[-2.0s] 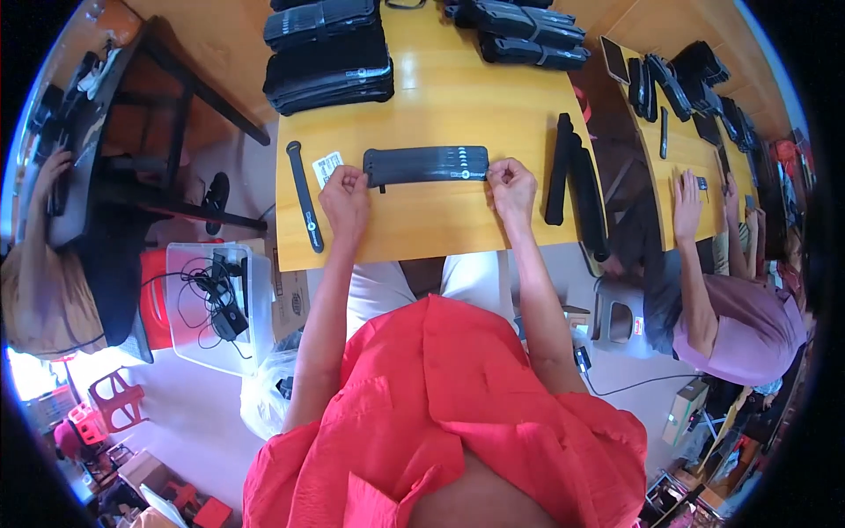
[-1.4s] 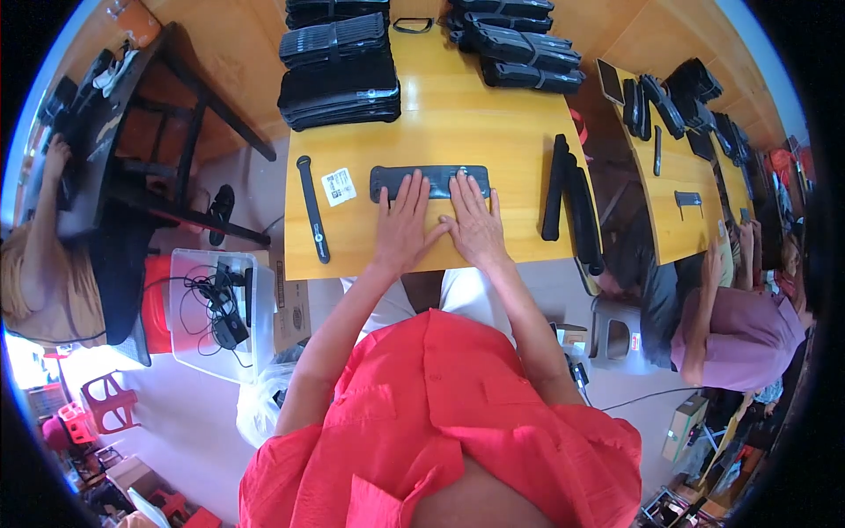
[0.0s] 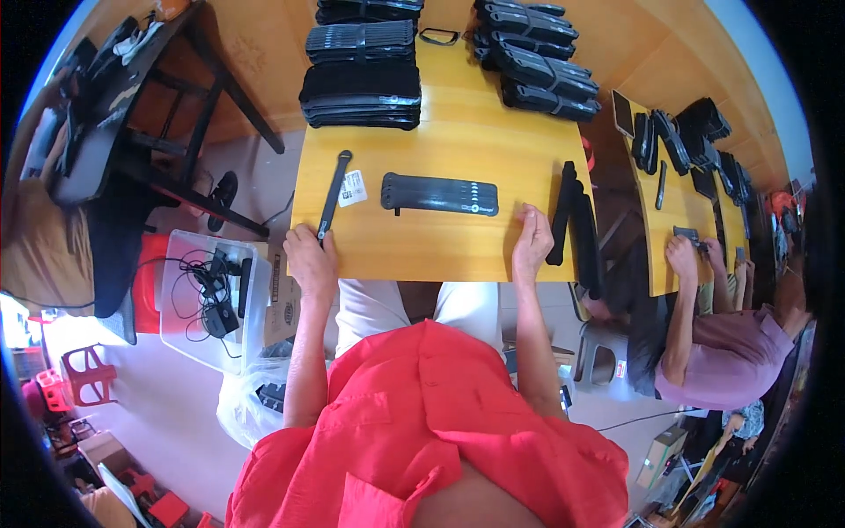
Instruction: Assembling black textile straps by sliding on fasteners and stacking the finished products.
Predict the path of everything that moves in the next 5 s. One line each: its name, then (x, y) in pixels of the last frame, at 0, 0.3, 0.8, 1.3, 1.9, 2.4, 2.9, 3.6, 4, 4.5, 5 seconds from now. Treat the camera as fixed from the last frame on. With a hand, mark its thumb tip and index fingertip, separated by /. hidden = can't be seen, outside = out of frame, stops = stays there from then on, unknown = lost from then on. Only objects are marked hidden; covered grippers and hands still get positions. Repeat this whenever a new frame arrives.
bunch of black hook-and-loop straps: (333, 197) (297, 206) (358, 196) (379, 187) (385, 184) (380, 184) (394, 182) (413, 171) (413, 181) (429, 201) (460, 266)
left hand: (329, 235)/(309, 232) (296, 238)/(290, 234) (376, 235)/(385, 220) (405, 241)/(409, 224) (436, 241)/(423, 223) (442, 243)/(426, 225) (446, 242)/(433, 222) (449, 240)/(441, 227) (447, 258)/(425, 266) (432, 259)/(429, 277) (437, 302)/(421, 332)
right hand: (534, 212)/(527, 207) (523, 212)/(517, 211) (403, 268)/(396, 245) (431, 260)/(429, 245) (455, 252)/(452, 242) (460, 252)/(454, 242) (464, 256)/(458, 244) (465, 252)/(462, 247) (455, 261)/(453, 260) (446, 263)/(452, 265) (474, 279)/(477, 298)

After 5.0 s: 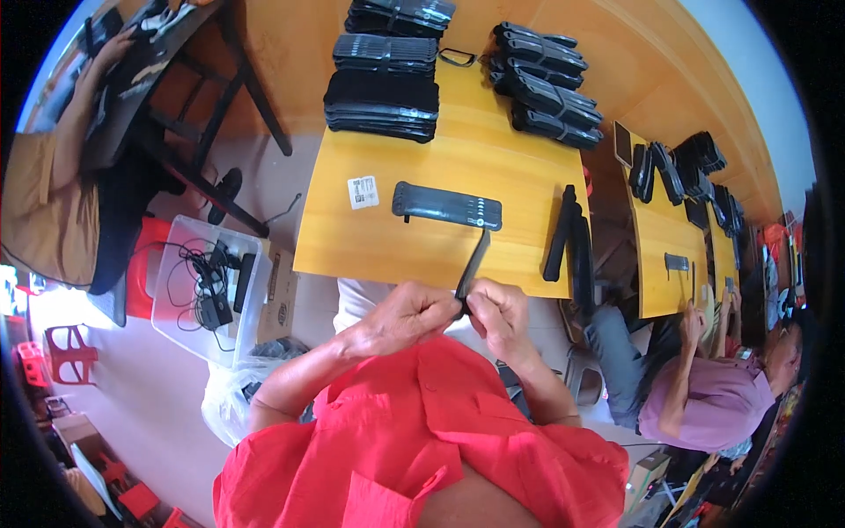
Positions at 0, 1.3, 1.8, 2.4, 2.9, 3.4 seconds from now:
bunch of black hook-and-loop straps: (473, 268) (334, 219) (338, 210) stops
black strap with white logo: hidden (576, 224) (522, 283) (444, 266) (446, 223) (444, 224)
left hand: (449, 301)/(430, 330) (315, 254)/(319, 277) (365, 256)/(361, 237) (406, 275)/(408, 276) (397, 216)/(395, 212) (394, 212)/(391, 210)
right hand: (483, 283)/(483, 302) (641, 237)/(633, 247) (543, 284)/(539, 275) (505, 263)/(505, 253) (497, 230)/(499, 227) (497, 231)/(498, 228)

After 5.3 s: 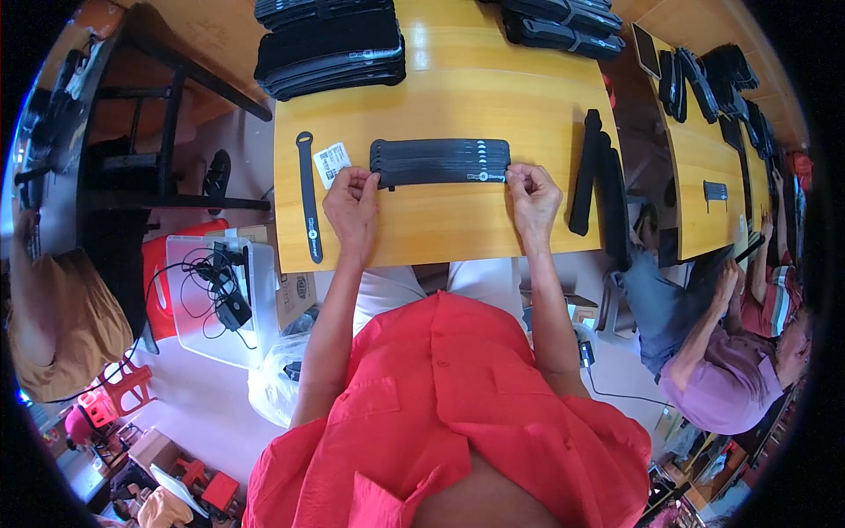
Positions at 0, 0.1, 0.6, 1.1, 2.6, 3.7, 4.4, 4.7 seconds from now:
bunch of black hook-and-loop straps: (308, 197) (308, 197) (308, 197) (308, 197) (308, 197) (357, 210) (345, 243) (322, 236)
left hand: (376, 175)/(370, 177) (376, 175)/(370, 177) (373, 176)/(369, 178) (373, 175)/(367, 175) (422, 181)/(376, 140) (362, 218)/(357, 219) (353, 257)/(369, 244) (365, 256)/(384, 241)
right hand: (511, 173)/(513, 169) (511, 173)/(513, 170) (511, 173)/(513, 169) (509, 170)/(512, 168) (480, 184)/(501, 146) (395, 276)/(388, 255) (403, 256)/(403, 242) (399, 271)/(394, 256)

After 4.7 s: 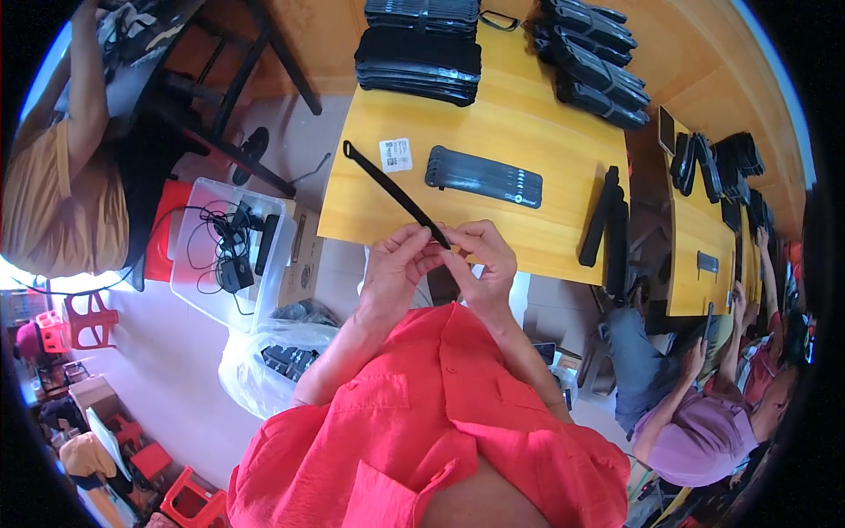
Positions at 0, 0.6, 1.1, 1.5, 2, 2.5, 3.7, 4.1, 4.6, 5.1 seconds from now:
bunch of black hook-and-loop straps: (396, 193) (395, 187) (397, 173) (400, 169) (420, 158) (427, 154) (478, 166) (478, 165) (476, 162) (460, 166)
left hand: (417, 229)/(435, 223) (430, 226)/(443, 219) (448, 228)/(452, 215) (449, 228)/(450, 214) (453, 243)/(433, 239) (443, 247)/(440, 224) (437, 246)/(446, 232) (437, 248)/(445, 233) (439, 244)/(447, 233) (440, 236)/(444, 232)
right hand: (445, 249)/(447, 232) (458, 255)/(455, 239) (468, 252)/(466, 242) (466, 250)/(465, 243) (463, 239)/(458, 237) (460, 239)/(456, 235) (454, 248)/(457, 243) (455, 250)/(459, 245) (452, 247)/(455, 242) (460, 244)/(466, 229)

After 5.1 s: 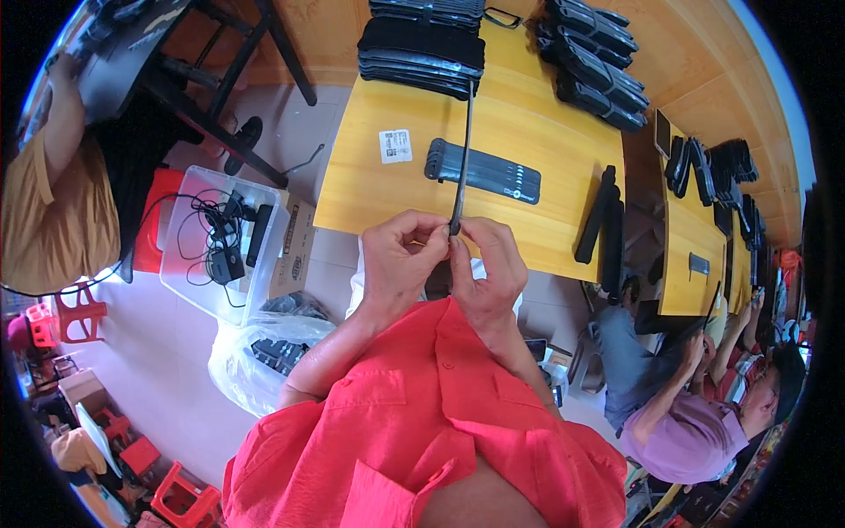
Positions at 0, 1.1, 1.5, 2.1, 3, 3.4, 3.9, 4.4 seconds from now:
bunch of black hook-and-loop straps: (466, 158) (397, 168) (406, 170) (432, 202) (400, 279) (291, 205) (334, 132) (361, 157)
black strap with white logo: hidden hidden hidden hidden (475, 268) (603, 262) (587, 273) (569, 239)
left hand: (442, 228)/(446, 224) (437, 216)/(434, 221) (438, 218)/(426, 229) (424, 220)/(416, 238) (366, 271)/(355, 286) (229, 233)/(217, 251) (273, 165)/(267, 193) (348, 212)/(335, 211)
right hand: (462, 237)/(469, 221) (444, 226)/(449, 215) (444, 223)/(442, 218) (447, 224)/(438, 223) (518, 254)/(514, 270) (658, 256)/(652, 274) (664, 257)/(656, 283) (626, 259)/(620, 253)

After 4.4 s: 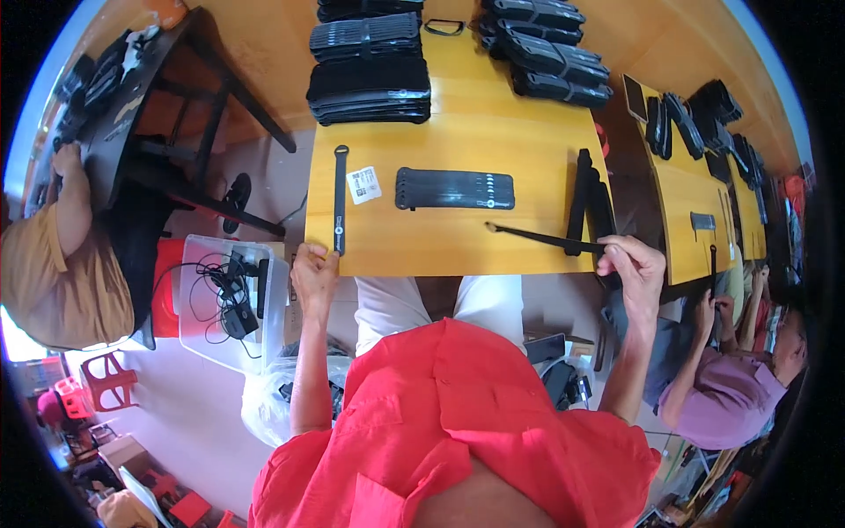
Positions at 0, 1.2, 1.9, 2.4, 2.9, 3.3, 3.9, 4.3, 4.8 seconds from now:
black strap with white logo: (548, 239) (461, 216) (456, 208) stops
left hand: (336, 254)/(325, 256) (407, 213)/(404, 212) (399, 204)/(397, 202) (398, 201)/(397, 200) stops
right hand: (610, 246)/(603, 241) (516, 215)/(519, 213) (513, 209)/(514, 210) (512, 207)/(515, 207) stops

